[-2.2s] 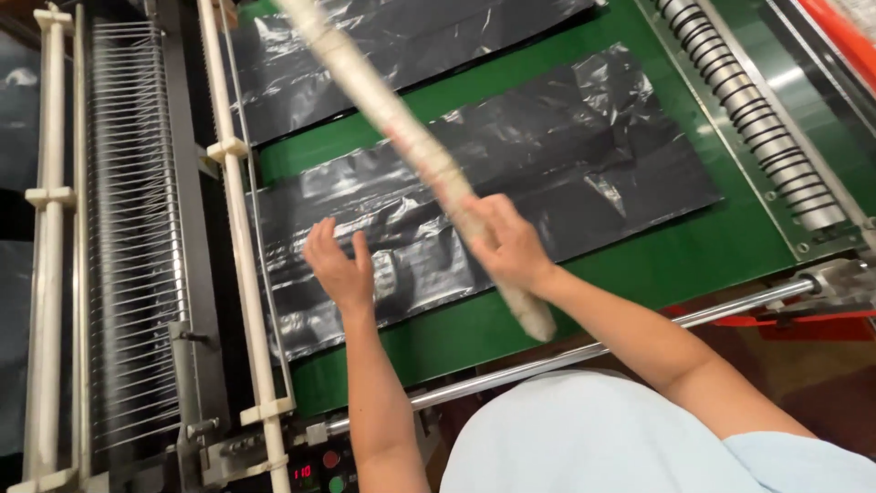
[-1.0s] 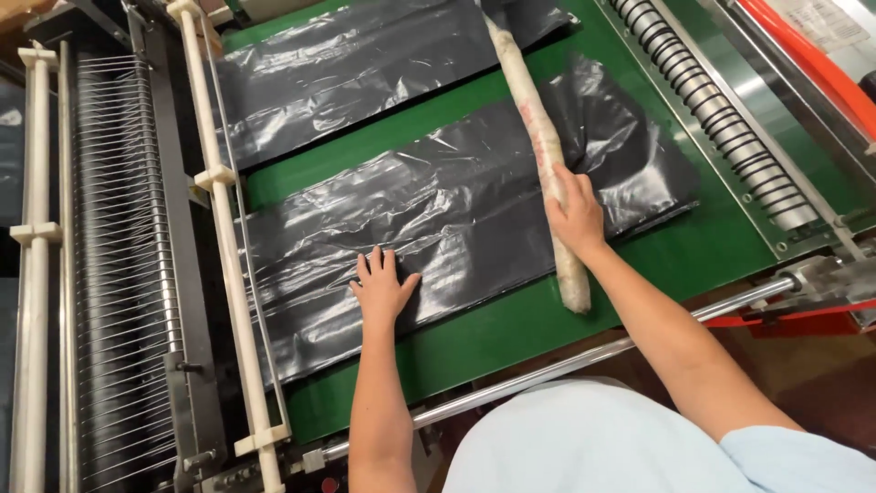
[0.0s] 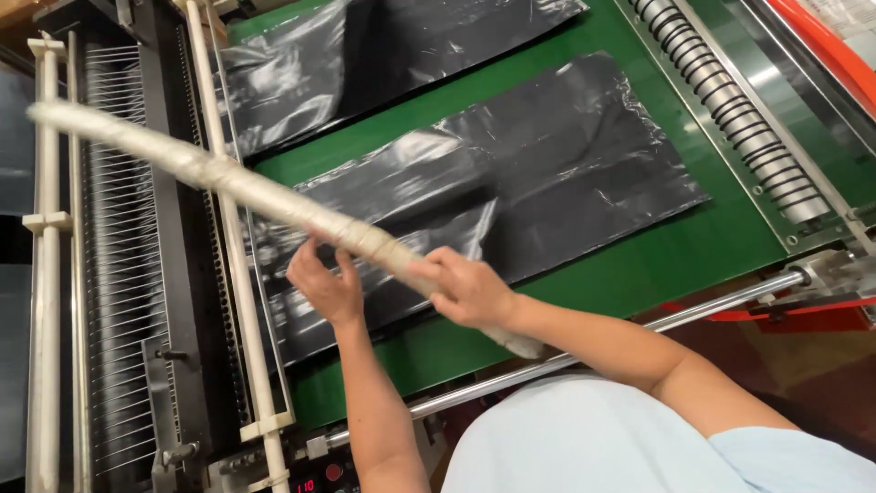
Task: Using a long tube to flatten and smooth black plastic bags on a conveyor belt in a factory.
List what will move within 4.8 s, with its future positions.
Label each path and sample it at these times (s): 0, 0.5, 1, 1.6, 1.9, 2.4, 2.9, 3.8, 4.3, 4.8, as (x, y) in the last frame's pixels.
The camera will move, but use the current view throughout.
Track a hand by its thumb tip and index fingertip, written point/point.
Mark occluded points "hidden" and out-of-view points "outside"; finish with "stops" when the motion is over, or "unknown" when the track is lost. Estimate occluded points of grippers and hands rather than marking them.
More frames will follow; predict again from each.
long wrapped white tube: (294, 212) (575, 110) (456, 125) (304, 220) (474, 143) (569, 113) (457, 132) (401, 150) (410, 152) (386, 159)
left hand: (340, 250)/(314, 240) (411, 263)/(383, 240) (381, 250)/(354, 231) (330, 250)/(303, 241) (388, 255)/(359, 235) (418, 263)/(393, 241) (368, 245)/(347, 228) (356, 246)/(337, 236) (354, 249)/(338, 238) (343, 251)/(328, 241)
right hand: (434, 293)/(410, 266) (572, 186)/(579, 151) (503, 222)/(497, 187) (427, 295)/(403, 270) (509, 212)/(508, 185) (575, 179)/(578, 145) (492, 215)/(487, 181) (474, 256)/(461, 221) (481, 257)/(470, 222) (466, 265)/(454, 231)

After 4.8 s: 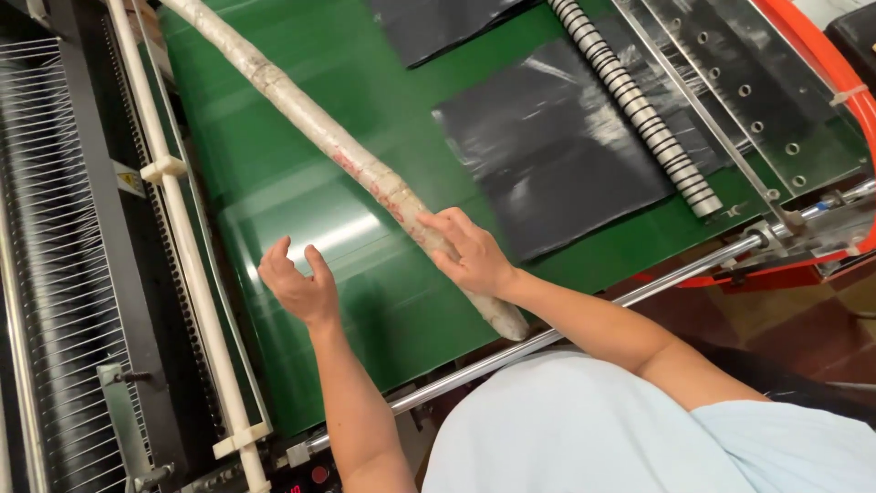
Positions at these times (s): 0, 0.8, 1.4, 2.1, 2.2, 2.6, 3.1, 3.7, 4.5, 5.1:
long wrapped white tube: (339, 148) (251, 220) (516, 101) (519, 100) (506, 100) (385, 137) (268, 220) (517, 109) (239, 187) (491, 88)
left hand: (305, 248)/(287, 240) (275, 261)/(263, 248) (395, 258)/(372, 237) (393, 260)/(376, 244) (392, 259)/(376, 246) (382, 253)/(364, 238) (299, 251)/(274, 244) (396, 254)/(373, 233) (291, 251)/(260, 245) (376, 252)/(347, 229)
right hand: (435, 253)/(419, 219) (370, 285)/(346, 258) (530, 161)/(530, 125) (526, 160)/(534, 120) (513, 163)/(519, 120) (437, 225)/(429, 179) (383, 286)/(359, 256) (537, 167)/(536, 130) (397, 284)/(375, 253) (521, 171)/(520, 137)

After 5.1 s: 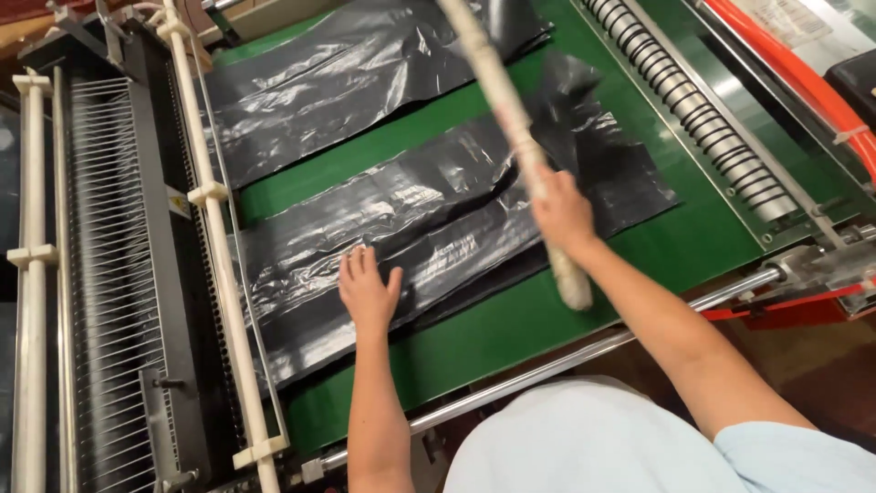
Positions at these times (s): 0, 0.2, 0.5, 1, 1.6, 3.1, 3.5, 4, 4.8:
long wrapped white tube: (509, 123) (567, 107) (509, 118) (298, 258) (485, 142) (388, 194) (554, 126) (451, 158) (370, 205)
left hand: (396, 273)/(370, 250) (416, 280)/(392, 257) (393, 267)/(373, 249) (300, 275)/(275, 270) (385, 268)/(360, 249) (343, 265)/(311, 254) (412, 278)/(388, 255) (371, 267)/(353, 252) (346, 264)/(318, 256)
right hand: (537, 200)/(536, 168) (572, 185)/(576, 153) (533, 205)/(533, 169) (417, 316)/(391, 292) (518, 212)/(514, 185) (458, 263)/(449, 237) (565, 196)/(566, 163) (485, 222)/(475, 187) (427, 259)/(408, 229)

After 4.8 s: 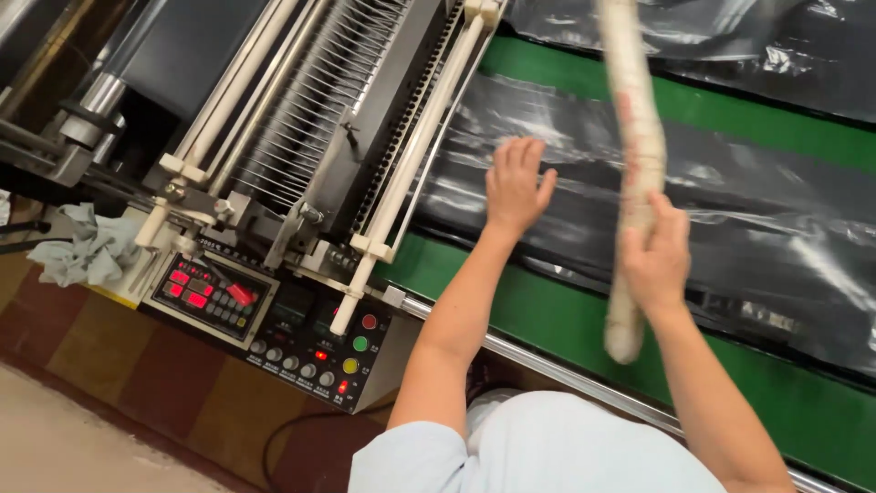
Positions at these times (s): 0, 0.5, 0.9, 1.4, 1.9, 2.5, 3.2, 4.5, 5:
long wrapped white tube: (639, 144) (859, 244) (788, 208) (559, 124) (844, 204) (815, 169) (584, 141) (614, 144) (645, 144)
left hand: (552, 174)/(542, 146) (578, 256)/(581, 233) (590, 244)/(595, 227) (549, 159)/(525, 137) (598, 247)/(592, 200) (596, 237)/(589, 191) (526, 153)/(509, 128) (533, 160)/(516, 130) (550, 168)/(536, 141)
right hand: (634, 233)/(651, 195) (809, 294)/(848, 272) (754, 263)/(786, 240) (571, 255)/(584, 213) (784, 274)/(807, 257) (762, 267)/(801, 234) (593, 239)/(608, 195) (613, 249)/(635, 206) (637, 237)/(659, 196)

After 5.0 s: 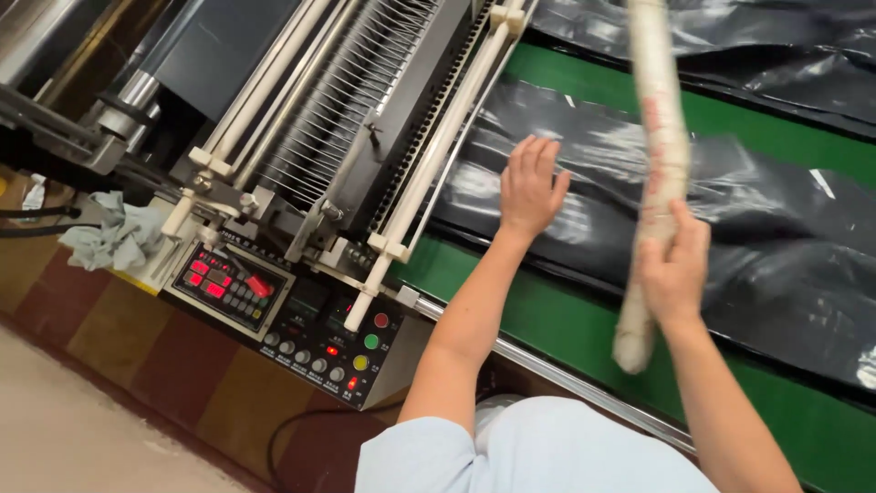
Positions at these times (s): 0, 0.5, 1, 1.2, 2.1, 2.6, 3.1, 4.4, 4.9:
long wrapped white tube: (665, 151) (822, 325) (820, 232) (738, 165) outside (831, 240) (604, 138) hidden (566, 159)
left hand: (568, 172)/(555, 144) (613, 267)/(609, 218) (601, 208)/(594, 174) (577, 172)/(565, 142) (625, 267)/(629, 219) (618, 250)/(625, 206) (571, 188)/(566, 148) unknown
right hand: (653, 243)/(677, 204) (827, 314)/(871, 293) (781, 276)/(834, 244) (701, 263)/(736, 225) (815, 306)/(861, 285) (774, 295)/(820, 268) (604, 264)/(617, 227) outside outside

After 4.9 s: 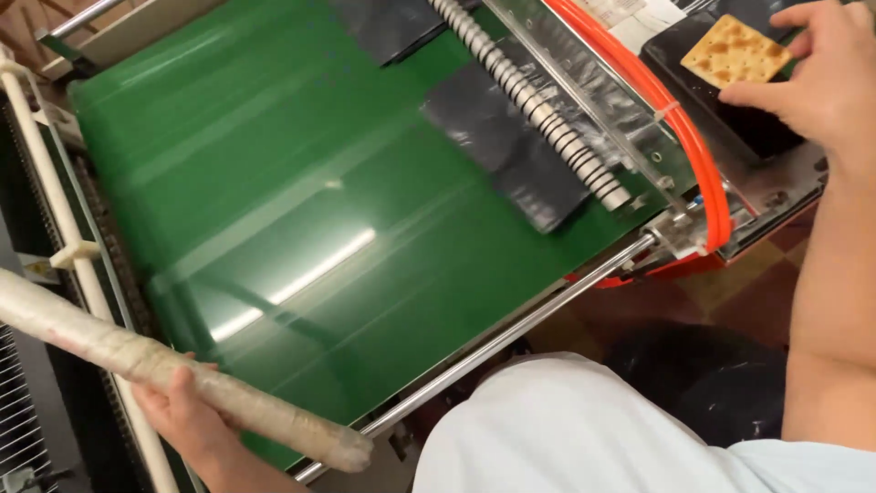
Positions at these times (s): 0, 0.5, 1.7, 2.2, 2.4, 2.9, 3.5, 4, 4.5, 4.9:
long wrapped white tube: (144, 363) (106, 320) (366, 145) (293, 190) (262, 209) (180, 260) (410, 149) (313, 187) (134, 293) (391, 158)
square cracker: (735, 55) (708, 107) hidden hidden hidden (761, 99) (761, 113) stops
broken cracker piece: hidden hidden hidden hidden hidden hidden hidden hidden (769, 120) (751, 54)
left hand: (179, 367)/(164, 350) (198, 337)/(141, 335) (384, 205)/(374, 186) unknown
right hand: (727, 93)/(783, 21) (750, 132)/(703, 93) unknown

